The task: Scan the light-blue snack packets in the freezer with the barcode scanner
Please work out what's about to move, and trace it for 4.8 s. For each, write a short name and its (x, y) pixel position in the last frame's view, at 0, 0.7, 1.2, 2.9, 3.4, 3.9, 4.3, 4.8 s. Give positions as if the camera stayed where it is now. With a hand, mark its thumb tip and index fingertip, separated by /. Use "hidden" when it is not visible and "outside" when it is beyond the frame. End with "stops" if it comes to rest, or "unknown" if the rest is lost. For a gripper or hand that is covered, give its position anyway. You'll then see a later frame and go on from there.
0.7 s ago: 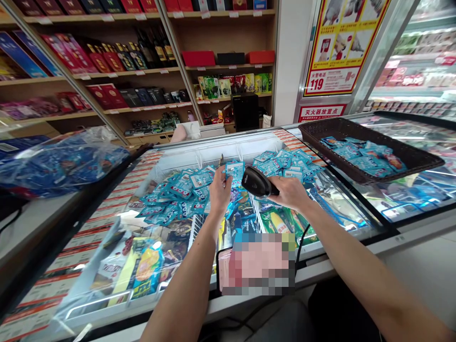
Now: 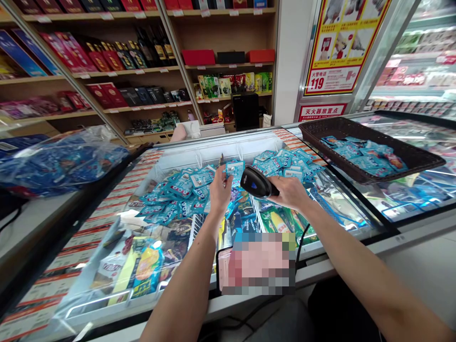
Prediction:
black handheld barcode scanner: (258, 182) (268, 168) (267, 170) (263, 175) (260, 179) (257, 185) stops
light-blue snack packet: (234, 175) (218, 177) hidden hidden hidden hidden hidden hidden
light-blue snack packet: hidden (249, 176) (249, 176) (240, 176) (226, 168) stops
left hand: (233, 178)/(226, 167) (215, 179)/(203, 165) (237, 185)/(237, 183) (243, 185)/(234, 173) (227, 176)/(221, 171) stops
right hand: (266, 193)/(267, 183) (275, 181)/(278, 173) (274, 182)/(277, 175) (270, 185)/(272, 177) (269, 191)/(270, 180) (268, 195)/(268, 186) stops

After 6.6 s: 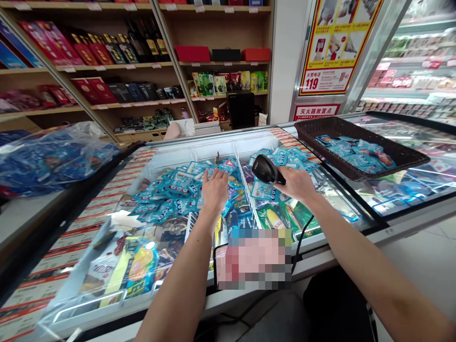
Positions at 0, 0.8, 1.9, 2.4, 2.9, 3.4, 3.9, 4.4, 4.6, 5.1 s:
black handheld barcode scanner: (266, 171) (273, 170) (268, 175) (265, 178) (265, 178) (265, 179) (265, 179) (265, 179) (269, 174) (281, 164)
light-blue snack packet: (262, 190) (263, 189) (237, 170) (242, 170) (243, 171) (244, 171) (244, 171) (244, 171) (242, 169) (211, 208)
left hand: (227, 180)/(232, 174) (258, 194)/(252, 185) (238, 178)/(231, 165) (237, 178)/(233, 167) (238, 177)/(233, 173) (239, 177)/(233, 173) (238, 177)/(233, 173) (239, 177)/(234, 173) (236, 177)/(229, 171) (235, 178)/(234, 166)
right hand: (276, 182)/(278, 172) (281, 182)/(283, 173) (277, 187)/(279, 177) (275, 189)/(275, 178) (275, 190)/(274, 179) (275, 190)/(274, 179) (274, 190)/(274, 179) (274, 190)/(274, 179) (277, 186)/(278, 176) (286, 176)/(291, 170)

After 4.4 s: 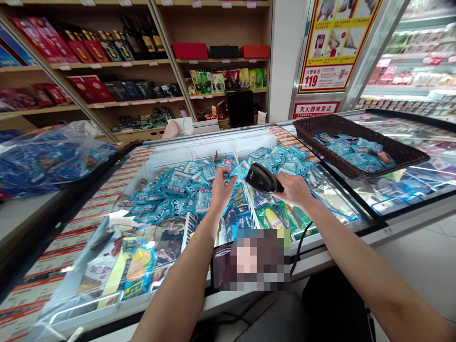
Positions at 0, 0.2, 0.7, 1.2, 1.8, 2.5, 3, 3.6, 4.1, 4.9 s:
black handheld barcode scanner: (263, 179) (267, 174) (279, 163) (279, 163) (277, 164) (284, 164) (282, 167) (280, 170) (276, 175) (273, 180)
light-blue snack packet: (240, 172) (237, 170) (205, 212) stops
light-blue snack packet: hidden hidden hidden hidden hidden hidden hidden (251, 171) (247, 170) (242, 162)
left hand: (236, 177)/(231, 173) (233, 177)/(227, 171) (232, 178)/(232, 166) (249, 185)/(247, 176) (237, 178)/(235, 176) (250, 183)/(251, 174) (254, 176)/(256, 165) (250, 177)/(247, 169) (242, 171)/(238, 167) (239, 169)/(234, 164)
right hand: (272, 190)/(272, 179) (275, 185)/(276, 176) (284, 175)/(290, 170) (283, 176)/(288, 169) (284, 178)/(288, 170) (291, 177)/(294, 169) (288, 179)/(291, 171) (287, 182)/(289, 173) (286, 186)/(285, 175) (284, 190)/(281, 180)

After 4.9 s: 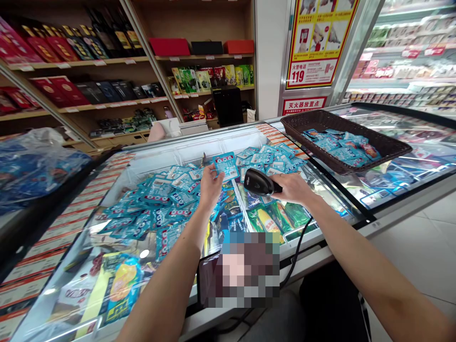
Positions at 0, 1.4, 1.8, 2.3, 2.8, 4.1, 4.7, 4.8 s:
black handheld barcode scanner: (261, 182) (266, 170) (263, 164) (259, 166) (258, 173) (253, 180) stops
light-blue snack packet: (226, 166) (196, 192) (196, 192) (196, 192) (196, 192) hidden hidden hidden
light-blue snack packet: hidden hidden hidden (243, 179) (238, 177) (221, 166) (218, 166) (216, 166)
left hand: (225, 173)/(219, 168) (233, 179)/(232, 164) (245, 185)/(246, 171) (243, 183)/(242, 173) (242, 185)/(236, 169) (220, 171)/(214, 170) (217, 171)/(211, 167) (213, 171)/(207, 166)
right hand: (273, 192)/(269, 182) (274, 181)/(276, 172) (271, 176)/(271, 166) (268, 177)/(267, 166) (269, 181)/(267, 172) (264, 188)/(263, 180) stops

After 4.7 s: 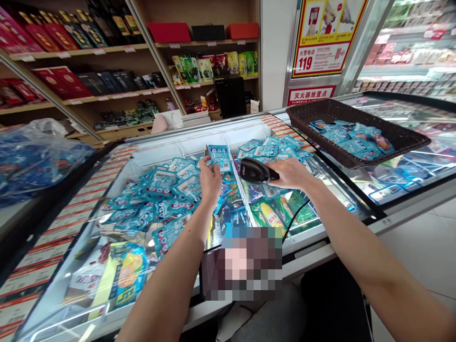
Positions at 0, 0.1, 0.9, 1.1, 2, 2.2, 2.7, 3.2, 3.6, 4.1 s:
black handheld barcode scanner: (256, 171) (257, 170) (264, 158) (265, 157) (262, 160) (260, 161) (256, 168) (254, 172) (254, 171) (256, 166)
light-blue snack packet: (219, 158) (217, 158) (185, 196) stops
light-blue snack packet: hidden hidden (255, 175) (253, 174) (225, 162) (217, 157) (216, 156) (218, 156) (219, 156) (215, 157)
left hand: (219, 163)/(212, 158) (215, 163)/(208, 157) (245, 180)/(250, 168) (247, 184)/(252, 178) (225, 166)/(218, 158) (220, 163)/(209, 158) (217, 163)/(211, 156) (218, 163)/(212, 156) (218, 163)/(212, 156) (215, 162)/(205, 154)
right hand: (268, 179)/(268, 171) (268, 178)/(269, 170) (273, 168)/(277, 162) (273, 167)/(277, 160) (271, 171)/(275, 163) (270, 173)/(272, 163) (266, 177)/(266, 168) (265, 181)/(265, 172) (264, 181)/(265, 172) (268, 176)/(268, 167)

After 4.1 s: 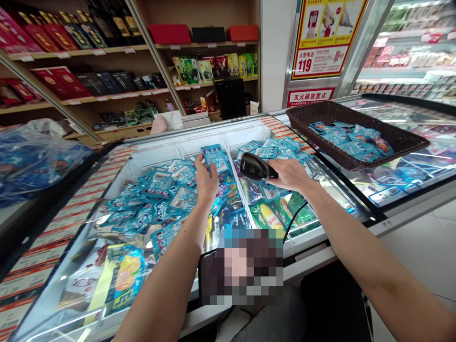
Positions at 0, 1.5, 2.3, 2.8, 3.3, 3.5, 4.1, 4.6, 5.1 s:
black handheld barcode scanner: (256, 167) (265, 155) (258, 164) (257, 163) (256, 163) (259, 160) (266, 153) stops
light-blue snack packet: (214, 159) (191, 201) (191, 201) (191, 201) (191, 201) (191, 201) hidden hidden hidden
light-blue snack packet: hidden (251, 172) (234, 164) (233, 164) (233, 164) (231, 162) (190, 206) stops
left hand: (214, 164)/(205, 155) (249, 182)/(243, 169) (233, 171)/(226, 161) (232, 171)/(225, 161) (233, 171)/(226, 162) (230, 170)/(222, 159) (220, 173)/(225, 161) (253, 184)/(260, 175) (253, 187)/(252, 186)
right hand: (268, 178)/(268, 168) (272, 167)/(279, 161) (267, 175)/(269, 167) (268, 175)/(269, 166) (267, 176)/(269, 167) (269, 173)/(272, 164) (273, 166)/(278, 158) stops

